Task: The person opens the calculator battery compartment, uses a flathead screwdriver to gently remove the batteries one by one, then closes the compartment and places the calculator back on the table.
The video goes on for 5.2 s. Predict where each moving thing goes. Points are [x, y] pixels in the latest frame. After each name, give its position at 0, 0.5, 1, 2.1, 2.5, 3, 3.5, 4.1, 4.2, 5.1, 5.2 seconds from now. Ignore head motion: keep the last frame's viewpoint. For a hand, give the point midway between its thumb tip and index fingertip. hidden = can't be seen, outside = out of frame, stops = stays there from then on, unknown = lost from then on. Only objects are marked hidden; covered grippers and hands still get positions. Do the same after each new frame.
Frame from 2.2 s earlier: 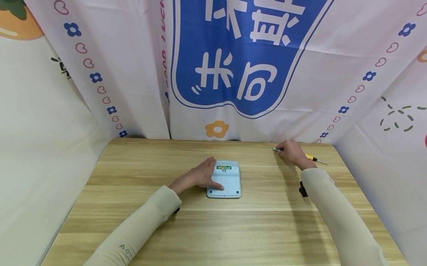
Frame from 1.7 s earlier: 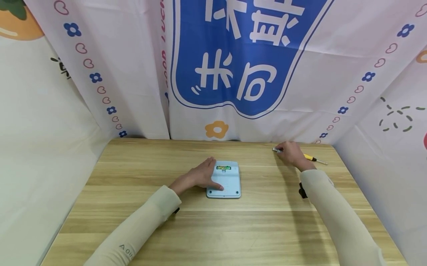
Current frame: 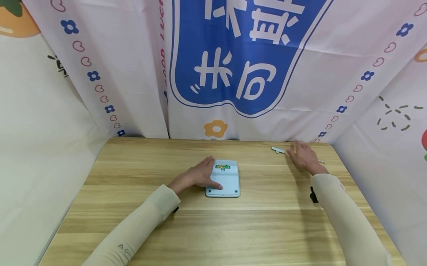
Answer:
yellow-handled screwdriver: [310, 157] [308, 156] [308, 157] [308, 157] [306, 154] [303, 151] [306, 146] [306, 145] [306, 145] [293, 147] [291, 147]
right hand: [285, 145] [286, 148] [287, 150] [290, 152] [291, 150] [291, 148] [296, 141] [297, 135] [297, 135] [287, 133] [285, 133]

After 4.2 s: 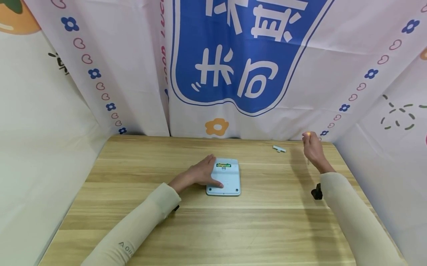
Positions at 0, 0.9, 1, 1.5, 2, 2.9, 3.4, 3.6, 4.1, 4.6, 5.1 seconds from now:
yellow-handled screwdriver: [308, 144] [295, 146] [292, 146] [282, 146] [273, 147] [255, 150] [244, 151] [242, 152] [237, 153] [235, 154] [233, 155]
right hand: [299, 134] [288, 132] [286, 132] [277, 131] [269, 131] [252, 135] [243, 138] [240, 138] [235, 140] [232, 141] [229, 144]

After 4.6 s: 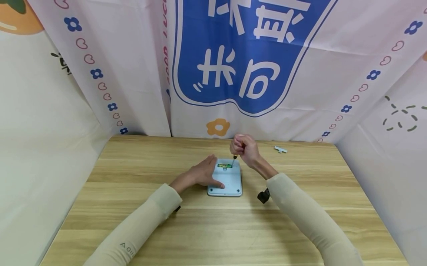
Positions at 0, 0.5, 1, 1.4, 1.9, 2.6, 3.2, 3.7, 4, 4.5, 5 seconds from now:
yellow-handled screwdriver: [236, 154] [235, 155] [235, 155] [236, 156] [238, 155] [237, 155] [240, 155] [243, 155] [246, 156] [241, 156] [240, 156]
right hand: [234, 142] [231, 144] [230, 144] [231, 144] [231, 142] [233, 141] [237, 141] [245, 141] [250, 142] [241, 142] [239, 142]

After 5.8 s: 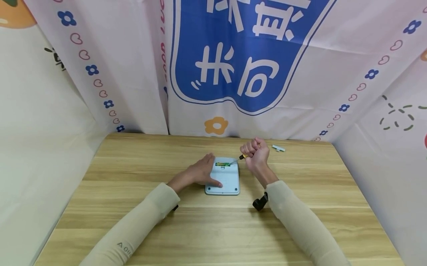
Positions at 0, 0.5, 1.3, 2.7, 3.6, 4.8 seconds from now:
right hand: [250, 144] [241, 142] [251, 144] [251, 143] [254, 139] [255, 143]

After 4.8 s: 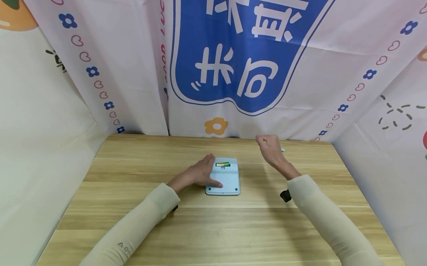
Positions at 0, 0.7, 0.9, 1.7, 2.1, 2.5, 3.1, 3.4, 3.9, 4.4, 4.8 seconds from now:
yellow-handled screwdriver: hidden [279, 149] [285, 149] [303, 152] [308, 154] [309, 156] [308, 158] stops
right hand: [255, 143] [255, 149] [259, 148] [275, 147] [282, 149] [285, 150] stops

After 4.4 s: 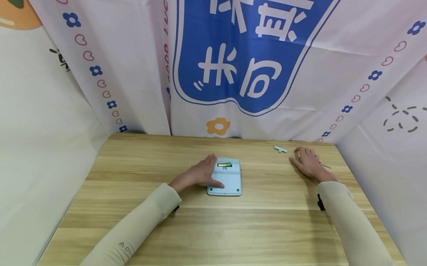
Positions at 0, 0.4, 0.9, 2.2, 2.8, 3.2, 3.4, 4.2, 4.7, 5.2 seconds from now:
right hand: [286, 154] [286, 154] [287, 153] [277, 151] [273, 152] [269, 153] [267, 153] [254, 154] [247, 156] [241, 156]

